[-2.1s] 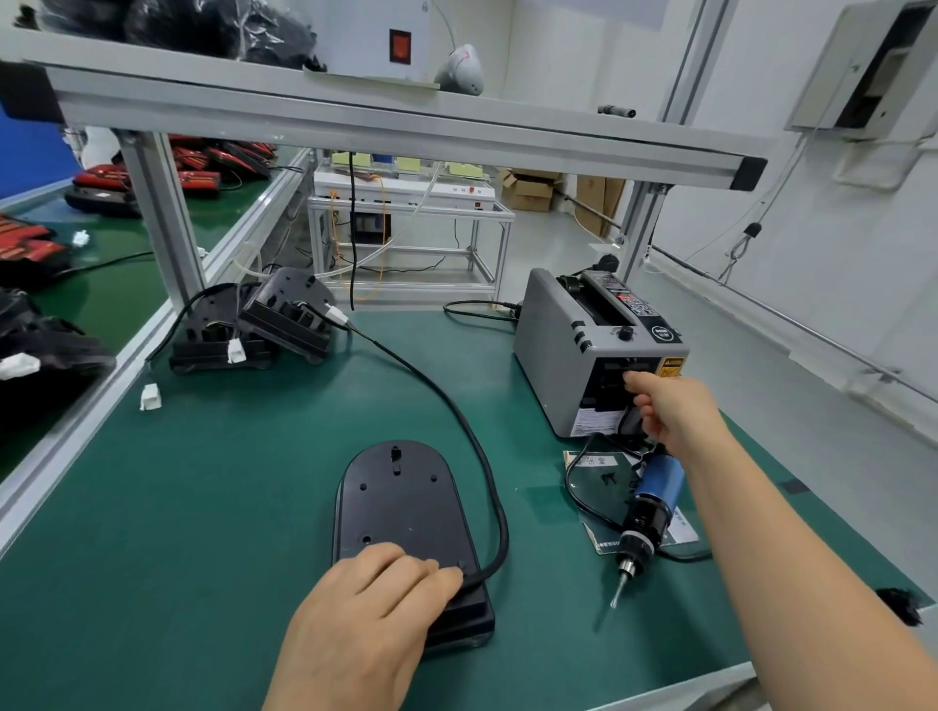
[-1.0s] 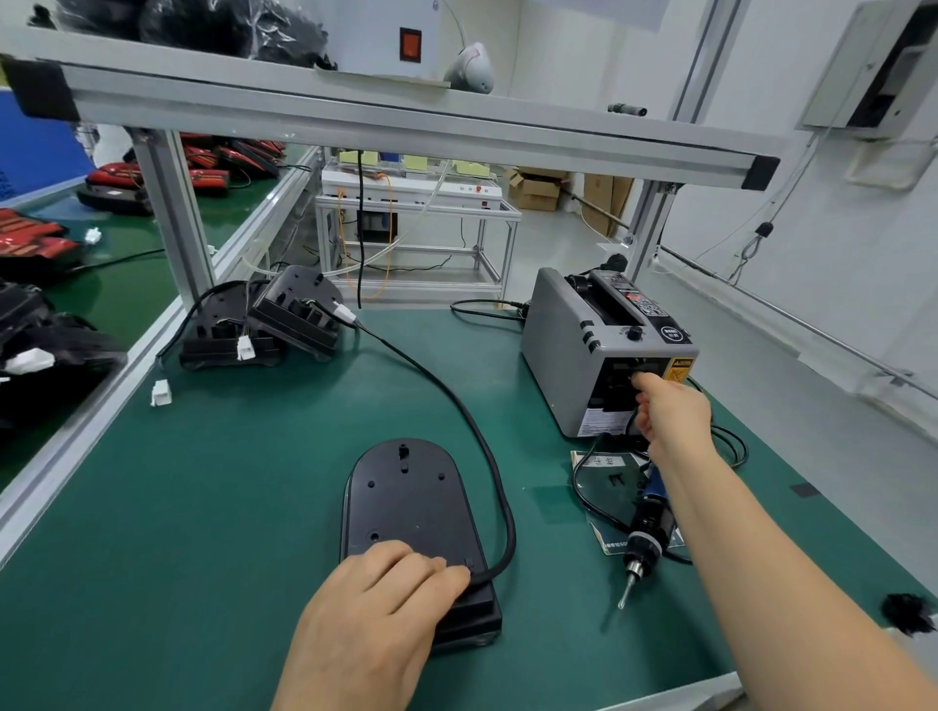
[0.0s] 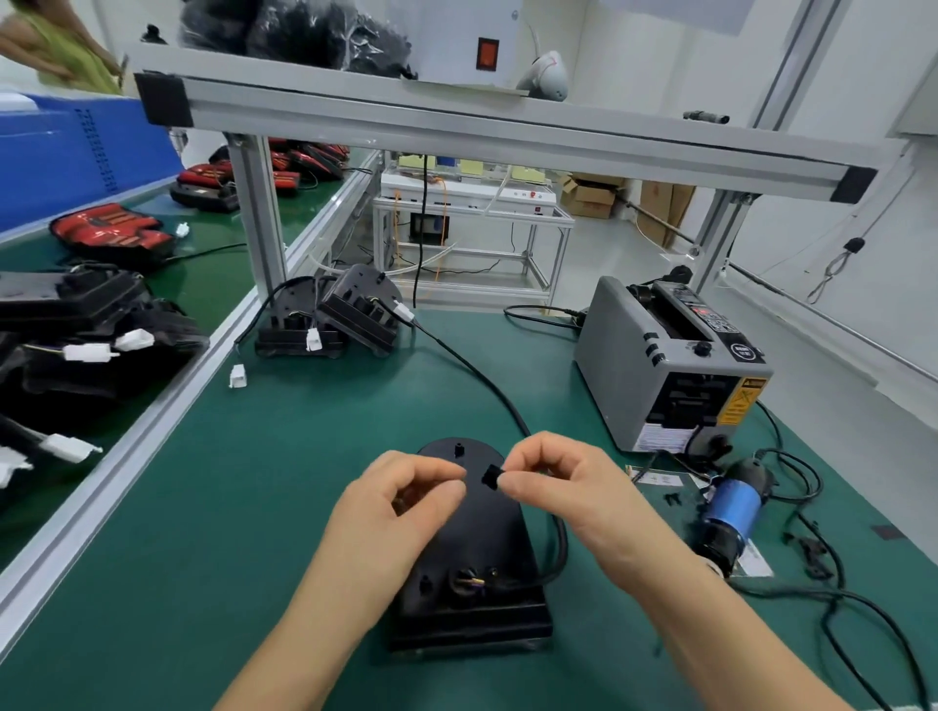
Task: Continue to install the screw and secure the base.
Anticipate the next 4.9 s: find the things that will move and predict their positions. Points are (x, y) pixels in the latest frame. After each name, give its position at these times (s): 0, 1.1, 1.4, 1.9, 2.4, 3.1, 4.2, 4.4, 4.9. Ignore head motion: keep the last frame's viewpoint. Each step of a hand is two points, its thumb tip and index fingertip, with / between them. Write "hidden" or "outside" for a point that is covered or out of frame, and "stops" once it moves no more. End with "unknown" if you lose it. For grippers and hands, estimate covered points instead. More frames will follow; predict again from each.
small piece of black tape: (491, 476) (445, 511) (431, 528) (427, 528) (431, 530) (428, 528) hidden hidden hidden
left hand: (455, 486)/(467, 480) (381, 513)/(412, 477) (400, 534)/(418, 478) (401, 536)/(416, 477) (381, 561)/(424, 538) (369, 566)/(412, 541) (374, 537)/(447, 488) (374, 551)/(439, 478) (358, 631)/(432, 529)
right hand: (499, 483)/(504, 482) (444, 502)/(452, 508) (432, 515)/(434, 523) (426, 516)/(428, 535) (425, 513)/(431, 529) (430, 508)/(440, 514) (541, 518)/(568, 480) (531, 479)/(574, 441) (554, 467)/(550, 466)

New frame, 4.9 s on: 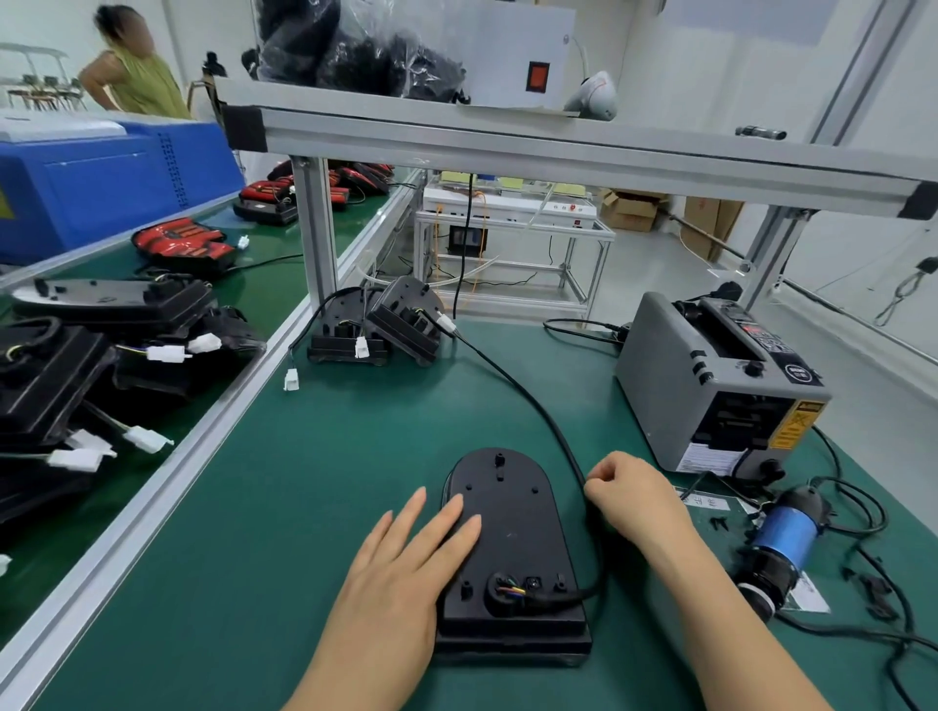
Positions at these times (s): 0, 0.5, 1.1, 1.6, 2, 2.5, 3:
left hand: (398, 631)/(472, 536) (400, 643)/(476, 545) (419, 408)/(362, 353) (425, 471)/(410, 396) (366, 512)/(389, 494) (324, 512)/(325, 530) (426, 566)/(422, 608)
right hand: (594, 482)/(589, 481) (589, 447)/(593, 463) (621, 384)/(605, 376) (565, 426)/(549, 431) (552, 468)/(531, 455) (531, 551)/(568, 486) (541, 561)/(551, 506)

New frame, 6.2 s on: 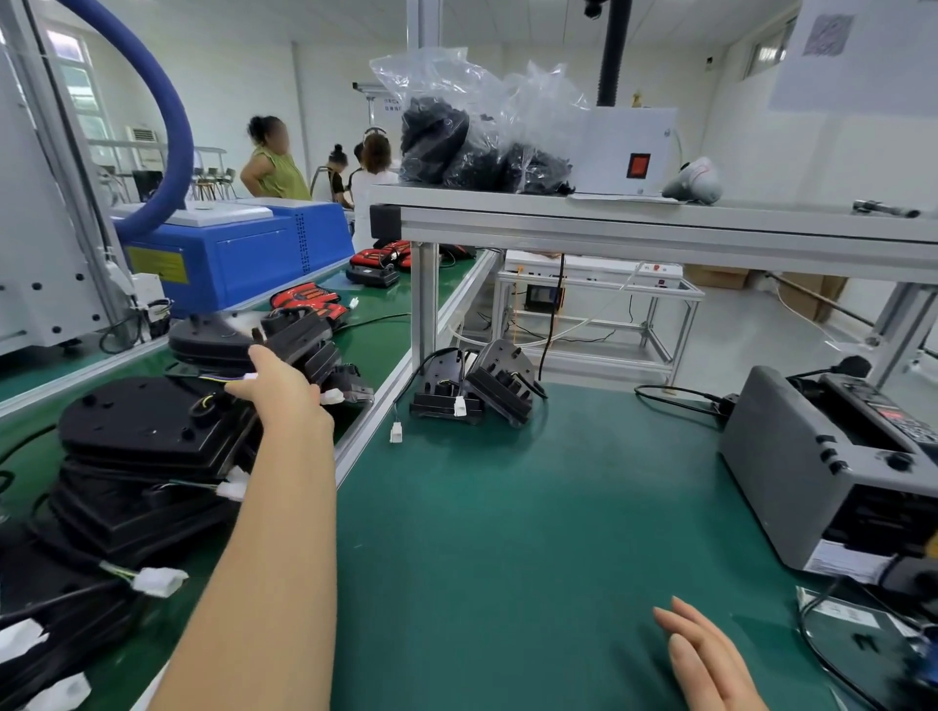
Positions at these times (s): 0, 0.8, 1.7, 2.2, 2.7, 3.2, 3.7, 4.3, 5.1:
black plastic base with cable: (246, 340) (373, 391) stops
black plastic base with cable: (501, 381) hidden hidden (585, 532) (615, 632) (620, 631) stops

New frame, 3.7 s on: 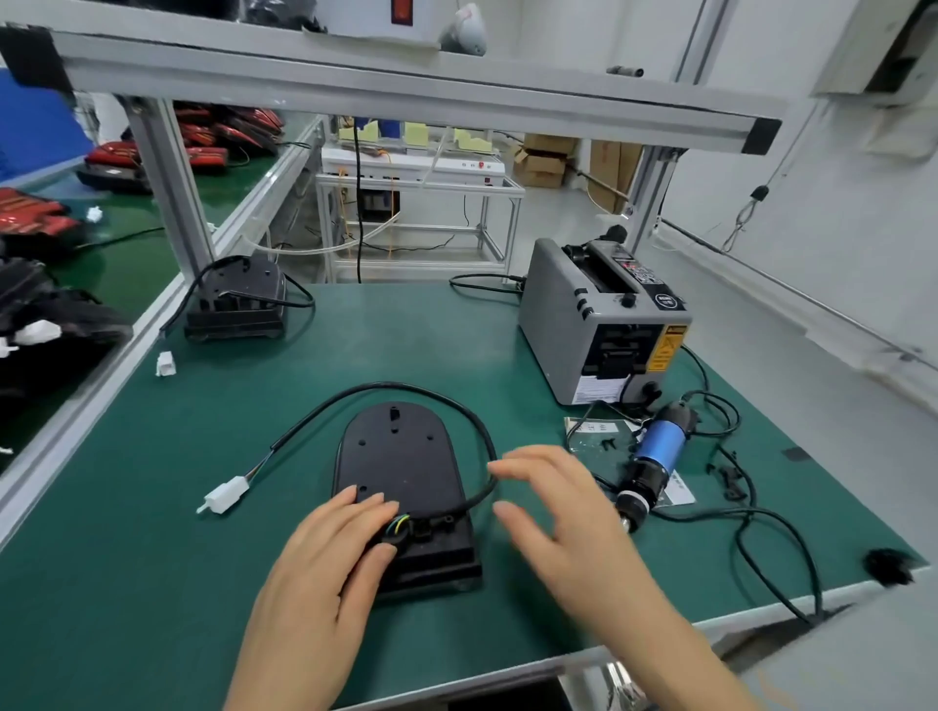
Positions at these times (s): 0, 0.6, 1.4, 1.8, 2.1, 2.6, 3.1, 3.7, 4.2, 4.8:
small black cable clamp: hidden hidden (487, 427) (408, 458) (407, 466) (409, 475) (420, 492) (423, 534) (425, 523) (420, 518)
left hand: (389, 550)/(406, 507) (388, 549)/(406, 509) (391, 518)/(402, 490) (414, 474)/(413, 440) (394, 468)/(417, 454) (402, 487)/(412, 469) (413, 497)/(416, 505) (412, 522)/(419, 533) (411, 523)/(414, 517) (408, 524)/(414, 523)
right hand: (493, 507)/(481, 469) (617, 413)/(598, 410) (489, 425)/(493, 438) (405, 451)/(410, 472) (408, 475)/(399, 463) (414, 483)/(411, 479) (426, 505)/(420, 499) (422, 552)/(414, 552) (428, 531)/(439, 542) (420, 513)/(446, 489)

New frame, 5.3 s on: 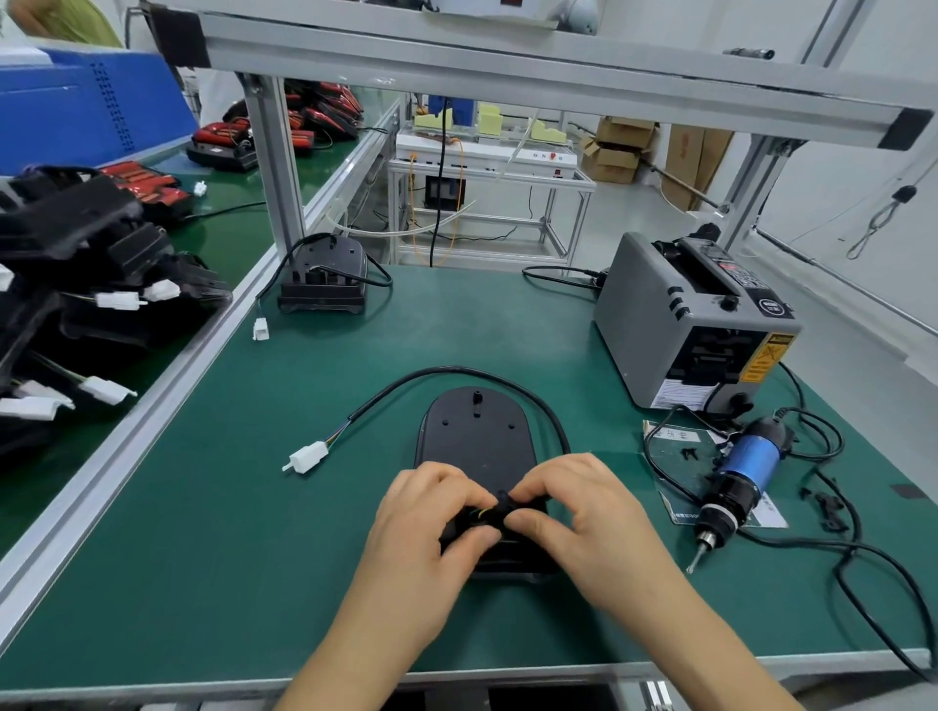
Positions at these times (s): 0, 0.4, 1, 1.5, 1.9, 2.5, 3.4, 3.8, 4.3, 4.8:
small black screw: (684, 453) (684, 453) (684, 453) (640, 456) (601, 459) (536, 464) (508, 497) stops
left hand: (498, 527)/(501, 515) (506, 503)/(517, 492) (512, 490)/(487, 497) (509, 492)/(509, 504) (508, 490)/(500, 504) (508, 487)/(491, 501) (502, 480)/(500, 495) (504, 482)/(505, 502) (502, 485)/(509, 503) (510, 526)/(507, 515)
right hand: (502, 516)/(510, 506) (504, 508)/(524, 514) (501, 516)/(525, 515) (620, 432)/(613, 438) (683, 440)/(681, 437) (526, 478)/(538, 476) (500, 508)/(510, 502) (504, 508)/(514, 506) (499, 508)/(507, 504) (497, 510)/(514, 505)

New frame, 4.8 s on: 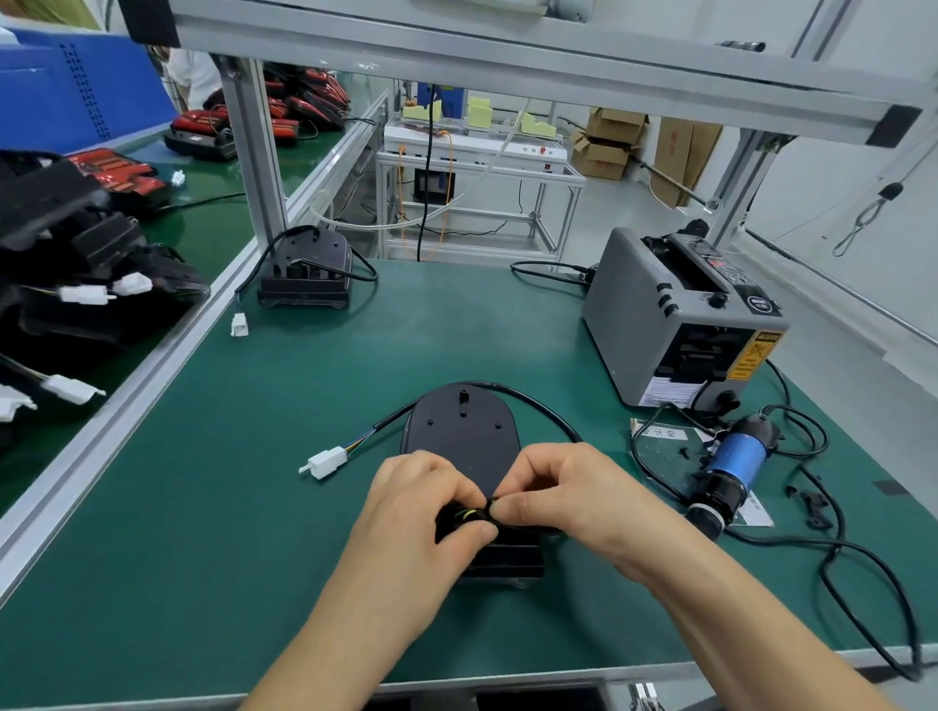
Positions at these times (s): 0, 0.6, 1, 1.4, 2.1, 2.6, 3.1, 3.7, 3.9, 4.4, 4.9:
blue and black electric screwdriver: (731, 471) (731, 471) (731, 471) (731, 471) (731, 471) (731, 471) (731, 471) (731, 479) (730, 477) (756, 478) (839, 419)
left hand: (495, 530)/(492, 519) (477, 529)/(481, 530) (476, 525)/(478, 526) (474, 521)/(475, 524) (472, 530)/(481, 518) (457, 524)/(477, 515) stops
right hand: (481, 514)/(499, 509) (493, 513)/(507, 521) (485, 511)/(496, 515) (478, 510)/(497, 507) (479, 508)/(493, 497) (476, 505)/(495, 499) (506, 458)/(511, 469) (716, 443)/(751, 491) (717, 444)/(745, 484) (764, 450)/(750, 469) (880, 365)/(818, 366)

